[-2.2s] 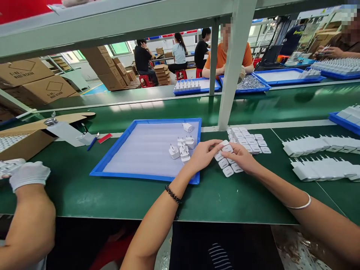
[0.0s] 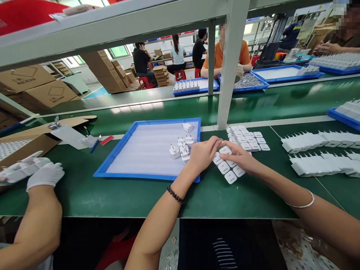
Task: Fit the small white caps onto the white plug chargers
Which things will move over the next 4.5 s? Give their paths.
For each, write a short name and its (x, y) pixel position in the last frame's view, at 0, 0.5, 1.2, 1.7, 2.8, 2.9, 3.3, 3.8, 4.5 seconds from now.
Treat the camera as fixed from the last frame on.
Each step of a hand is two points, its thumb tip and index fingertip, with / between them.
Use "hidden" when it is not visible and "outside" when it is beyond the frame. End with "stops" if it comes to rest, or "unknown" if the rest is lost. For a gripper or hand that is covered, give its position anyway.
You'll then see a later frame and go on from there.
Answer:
clear plastic bag of white caps: (228, 164) (228, 164) (226, 159) (225, 159) (222, 162) stops
right hand: (218, 155)/(217, 151) (220, 157)/(218, 151) (223, 154)/(218, 148) (223, 154)/(221, 148) (224, 156)/(221, 152) (223, 157)/(219, 152) (222, 156)/(222, 152) stops

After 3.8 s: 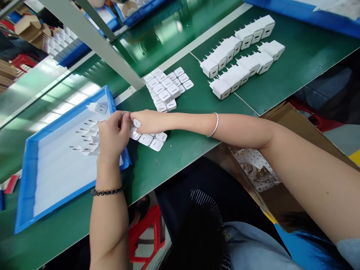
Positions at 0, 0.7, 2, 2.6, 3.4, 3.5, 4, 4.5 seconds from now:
clear plastic bag of white caps: (147, 135) (148, 136) (150, 139) (142, 141) (126, 147) (128, 147) (140, 136) (143, 100)
left hand: (127, 116)/(132, 118) (128, 117)/(132, 119) (129, 119)/(133, 124) (110, 118)/(122, 131) (60, 124)/(83, 127) outside/(14, 139) (60, 149)/(72, 155) (158, 134)/(161, 136)
right hand: (138, 129)/(136, 127) (141, 131)/(137, 127) (140, 136)/(135, 131) (119, 138)/(127, 135) (106, 143)/(120, 137) (107, 143)/(122, 136) (127, 135)/(133, 136) (129, 84)/(136, 85)

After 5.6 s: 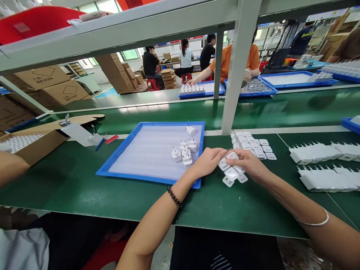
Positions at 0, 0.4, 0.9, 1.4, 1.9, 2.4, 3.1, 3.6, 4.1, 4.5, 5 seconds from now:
clear plastic bag of white caps: (232, 167) (231, 169) (233, 166) (232, 163) (233, 165) (231, 166) (231, 166) (230, 166) (237, 150) (233, 160) (238, 156)
left hand: (227, 150)/(224, 163) (221, 148)/(220, 155) (225, 149)/(230, 150) (225, 150)/(221, 144) (226, 155)/(217, 154) (218, 152)/(219, 156) (222, 151)/(220, 154) (218, 143)/(216, 151) (224, 156)/(218, 152) (225, 155)/(221, 164) (207, 140)/(207, 152)
right hand: (223, 162)/(224, 161) (222, 166)/(217, 158) (224, 161)/(219, 154) (223, 159)/(220, 154) (223, 158)/(224, 156) (222, 161)/(221, 156) (221, 161)/(222, 157) (223, 161)/(218, 156) (233, 148)/(233, 144) (225, 154)/(225, 156) (235, 148)/(232, 148)

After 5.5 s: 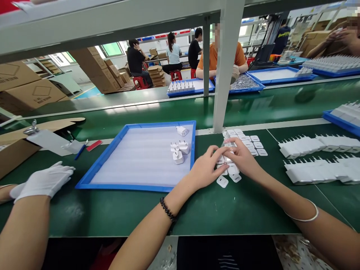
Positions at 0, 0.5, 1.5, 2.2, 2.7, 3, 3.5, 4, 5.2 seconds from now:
clear plastic bag of white caps: (228, 159) (223, 158) (218, 157) (218, 155) (221, 150) (223, 156) (225, 155) (228, 150) (226, 151)
left hand: (228, 164)/(228, 147) (220, 154)/(222, 163) (216, 145)/(214, 153) (198, 136)/(192, 147) (220, 159)/(219, 151) (219, 154)/(214, 162) (226, 159)/(219, 155) (221, 154)/(215, 149) (234, 163)/(230, 170)
right hand: (220, 151)/(224, 143) (215, 161)/(217, 161) (219, 161)/(215, 162) (222, 159)/(219, 162) (222, 146)/(215, 146) (223, 147)/(219, 153) (220, 152)/(217, 155) (226, 143)/(224, 147) (222, 152)/(222, 156)

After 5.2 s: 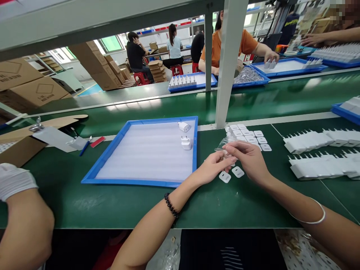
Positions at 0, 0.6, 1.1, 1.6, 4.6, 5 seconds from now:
clear plastic bag of white caps: (228, 146) (326, 113) (280, 149) (247, 175) hidden hidden
left hand: (236, 158)/(232, 165) (227, 156)/(223, 163) (234, 167)/(236, 168) (237, 175)/(242, 160) (222, 159)/(222, 163) (223, 160)/(222, 164)
right hand: (224, 147)/(224, 152) (299, 115)/(304, 105) unknown

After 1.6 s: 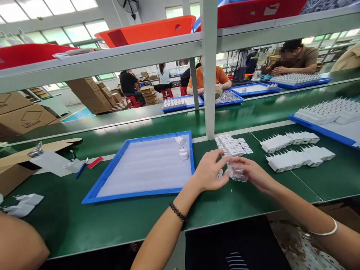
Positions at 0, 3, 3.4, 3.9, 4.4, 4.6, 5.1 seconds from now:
clear plastic bag of white caps: (242, 146) (242, 146) (242, 145) (240, 143) (223, 161) (223, 164) (223, 159)
left hand: (229, 173)/(232, 160) (217, 163)/(218, 168) (217, 164)/(218, 169) (218, 167)/(218, 170) (218, 154)/(217, 155) (220, 157)/(217, 160) (215, 153)/(215, 147)
right hand: (231, 165)/(230, 163) outside/(357, 160) (234, 132)/(235, 131) (239, 134)/(242, 130) (218, 154)/(215, 149) (216, 155)/(220, 154) (221, 147)/(224, 149)

